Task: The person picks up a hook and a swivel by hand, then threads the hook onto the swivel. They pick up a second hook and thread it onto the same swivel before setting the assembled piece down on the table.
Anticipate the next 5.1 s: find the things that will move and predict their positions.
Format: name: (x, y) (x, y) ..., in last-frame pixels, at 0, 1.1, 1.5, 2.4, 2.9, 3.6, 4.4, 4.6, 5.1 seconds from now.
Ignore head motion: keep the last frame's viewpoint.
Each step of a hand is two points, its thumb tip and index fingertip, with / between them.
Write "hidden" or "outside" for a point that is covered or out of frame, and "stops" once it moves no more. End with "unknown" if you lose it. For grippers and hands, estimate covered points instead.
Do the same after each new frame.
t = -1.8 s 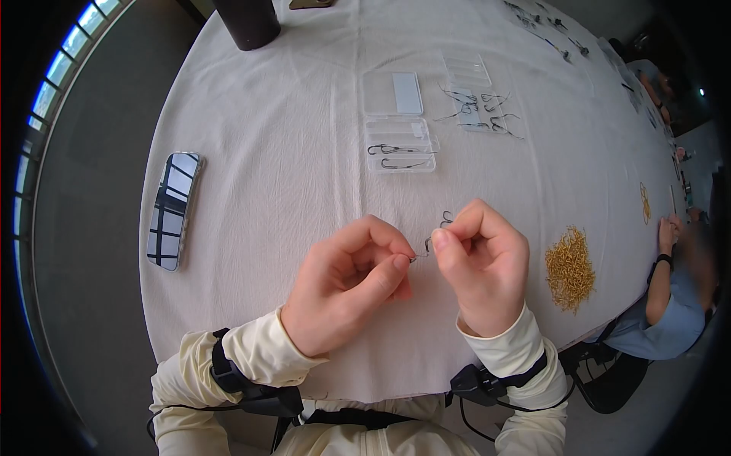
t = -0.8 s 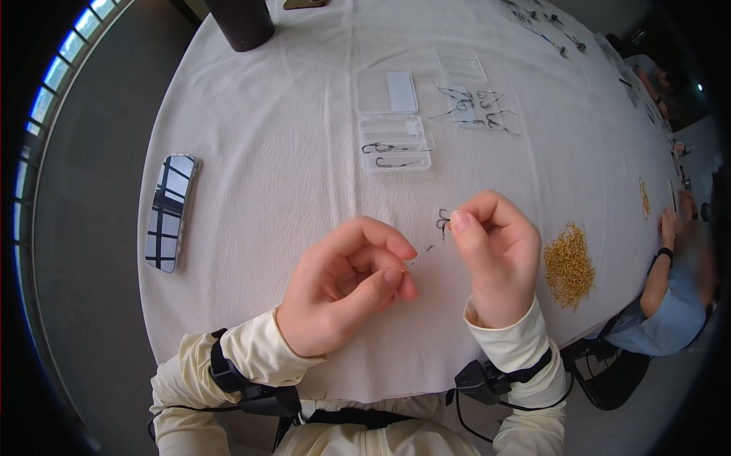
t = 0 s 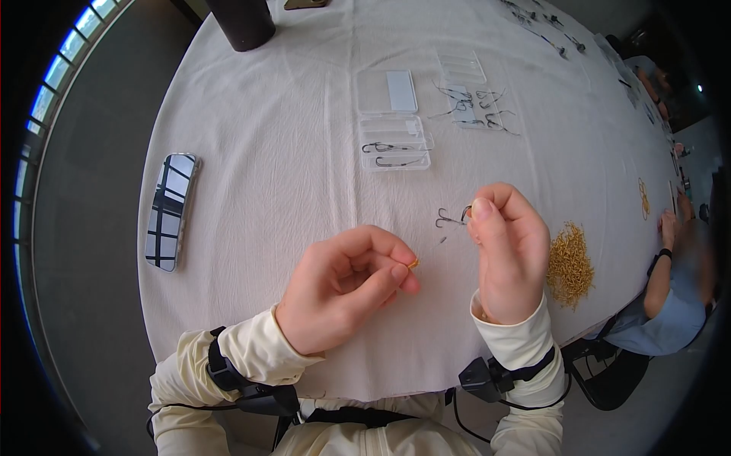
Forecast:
black fishing hook with leader: (465, 213) (430, 219) (403, 216) (400, 261) hidden hidden hidden hidden hidden
black fishing hook with leader: (445, 219) (445, 219) (445, 219) (445, 219) (448, 238) (408, 257) (405, 262) (397, 270) (402, 269)
small gold swivel: (413, 263) (420, 275) (418, 276) (398, 253) (397, 248) (400, 244) (399, 256) (399, 259) hidden
left hand: (405, 270)/(408, 263) (401, 277)/(404, 276) (401, 280)/(406, 279) (389, 251)/(395, 259) (384, 250)/(390, 256) (391, 252)/(395, 246) (388, 266)/(394, 257) (383, 260)/(385, 252) (384, 263)/(387, 253)
right hand: (477, 202)/(470, 211) (433, 198)/(438, 208) (400, 196)/(404, 204) (500, 223)/(493, 217) (462, 242)/(464, 239) (419, 253)/(448, 241) (417, 257)/(417, 251) stops

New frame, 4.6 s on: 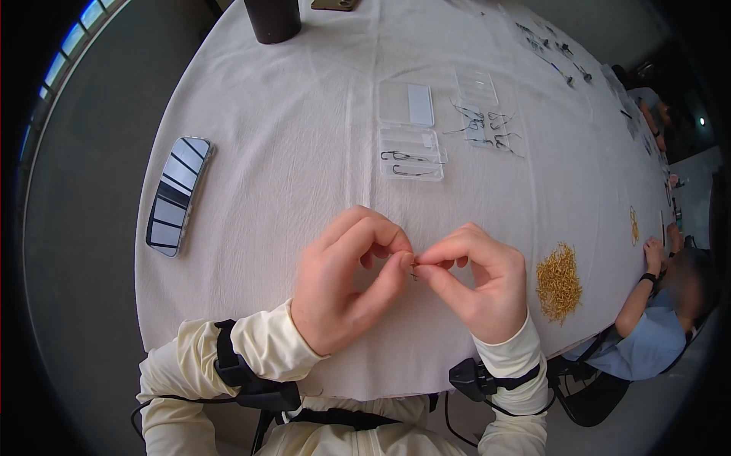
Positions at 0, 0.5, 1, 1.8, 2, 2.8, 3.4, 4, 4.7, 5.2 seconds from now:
black fishing hook with leader: (415, 272) (419, 272) (418, 275) (417, 277) (419, 277) (430, 281) (421, 279) (423, 262) (418, 276) (419, 285)

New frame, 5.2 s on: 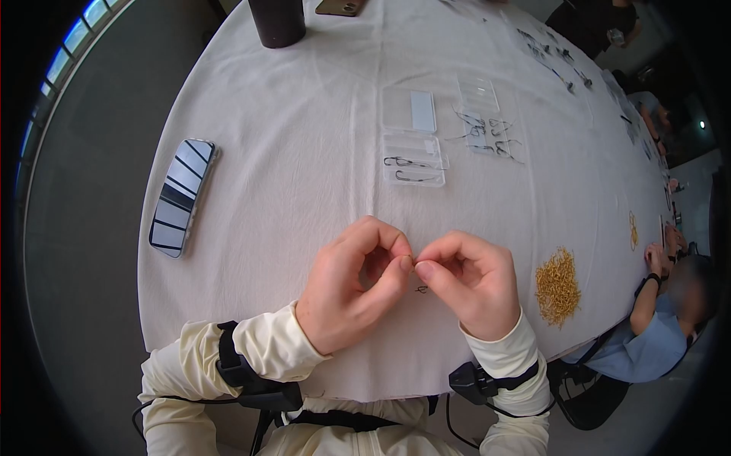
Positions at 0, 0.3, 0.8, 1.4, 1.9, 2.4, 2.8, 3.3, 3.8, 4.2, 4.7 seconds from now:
black fishing hook with leader: (421, 287) (425, 276) (418, 278) (424, 279) (420, 278) (422, 279) (426, 278) (424, 271) (421, 265) (420, 261) (411, 257)

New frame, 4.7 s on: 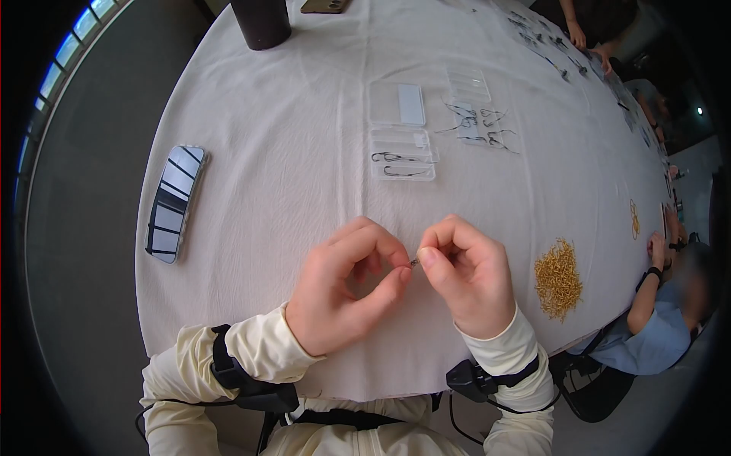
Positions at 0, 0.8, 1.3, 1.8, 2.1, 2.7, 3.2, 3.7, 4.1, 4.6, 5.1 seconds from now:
black fishing hook with leader: (413, 262) (372, 242) (381, 259) (381, 261) (383, 261) (386, 267) (383, 261) (387, 271) (394, 271) (398, 267) (397, 264)
black fishing hook with leader: (399, 256) (381, 250) (393, 269) (395, 267) (395, 266) (399, 269) (401, 264) (400, 273) (390, 283) (400, 272) (404, 282)
small gold swivel: (399, 258) (381, 249) (392, 267) (393, 265) (394, 265) (395, 272) (396, 261) (396, 275) (398, 277) (399, 268) (401, 266)
left hand: (400, 275)/(398, 271) (346, 206)/(358, 211) (351, 218)/(366, 225) (354, 226)/(370, 236) (354, 227)/(372, 238) (362, 231)/(375, 244) (352, 224)/(367, 234) (364, 234)/(374, 246) (375, 236)/(382, 247) (378, 238)/(386, 247) (381, 238)/(386, 243)
right hand: (420, 255)/(423, 257) (415, 262)/(417, 247) (412, 280)/(411, 269) (415, 271)/(413, 267) (411, 271)/(413, 267) (410, 274)/(419, 270) (419, 271)/(428, 263) (412, 280)/(417, 269) (411, 275)/(416, 269) (404, 273)/(408, 266) (413, 276)/(418, 270)

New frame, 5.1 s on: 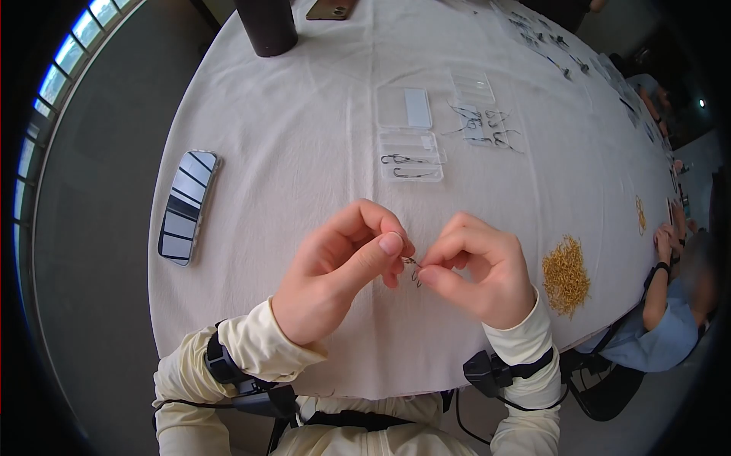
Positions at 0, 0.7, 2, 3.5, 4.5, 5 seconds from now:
black fishing hook with leader: (409, 261) (430, 263) (423, 256) (410, 254) (411, 254) (415, 259)
black fishing hook with leader: (416, 278) (433, 270) (429, 262) (408, 260) (412, 259) (418, 264)
left hand: (393, 236)/(399, 241) (410, 284)/(416, 277) (407, 265)/(399, 262) (400, 255)/(397, 258) (397, 254)/(402, 263) (402, 269)/(396, 261)
right hand: (424, 273)/(429, 267) (445, 258)/(442, 262) (443, 249)/(431, 244) (431, 259)/(422, 259) (421, 259)/(427, 252) (425, 264)/(423, 268)

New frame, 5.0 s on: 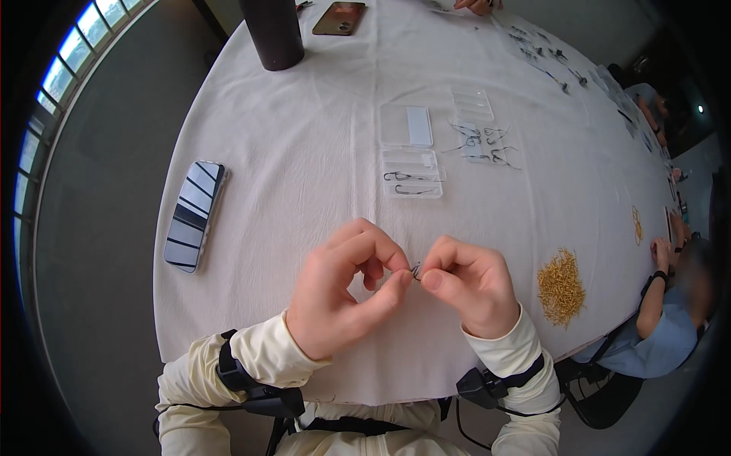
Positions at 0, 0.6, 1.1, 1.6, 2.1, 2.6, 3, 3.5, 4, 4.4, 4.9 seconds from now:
black fishing hook with leader: (415, 271) (410, 267) (408, 266) (424, 272) (431, 268) (421, 277) (425, 271) (417, 276) (414, 277) (415, 255) (414, 255)
black fishing hook with leader: (417, 276) (411, 271) (409, 269) (427, 274) (432, 270) (422, 278) (428, 272) (420, 277) (416, 278) (426, 258) (426, 257)
small gold swivel: hidden hidden hidden hidden hidden hidden hidden (420, 279) (411, 268) (403, 259) (411, 258)
left hand: (402, 281)/(397, 274) (401, 275)/(399, 269) (400, 274)/(402, 271) (405, 277)/(403, 277) (397, 257)/(404, 265) (402, 262)/(411, 277) (404, 283)/(409, 271) (393, 284)/(394, 275) (392, 283)/(391, 277) (382, 241)/(387, 252) (375, 238)/(379, 253)
right hand: (424, 277)/(422, 280) (420, 278)/(429, 270) (434, 292)/(426, 272) (442, 282)/(436, 271) (444, 271)/(447, 266) (431, 280)/(434, 275) (437, 270)/(444, 270) (426, 281)/(432, 275) (426, 281)/(426, 275) (446, 263)/(449, 261) (445, 264)/(447, 260)

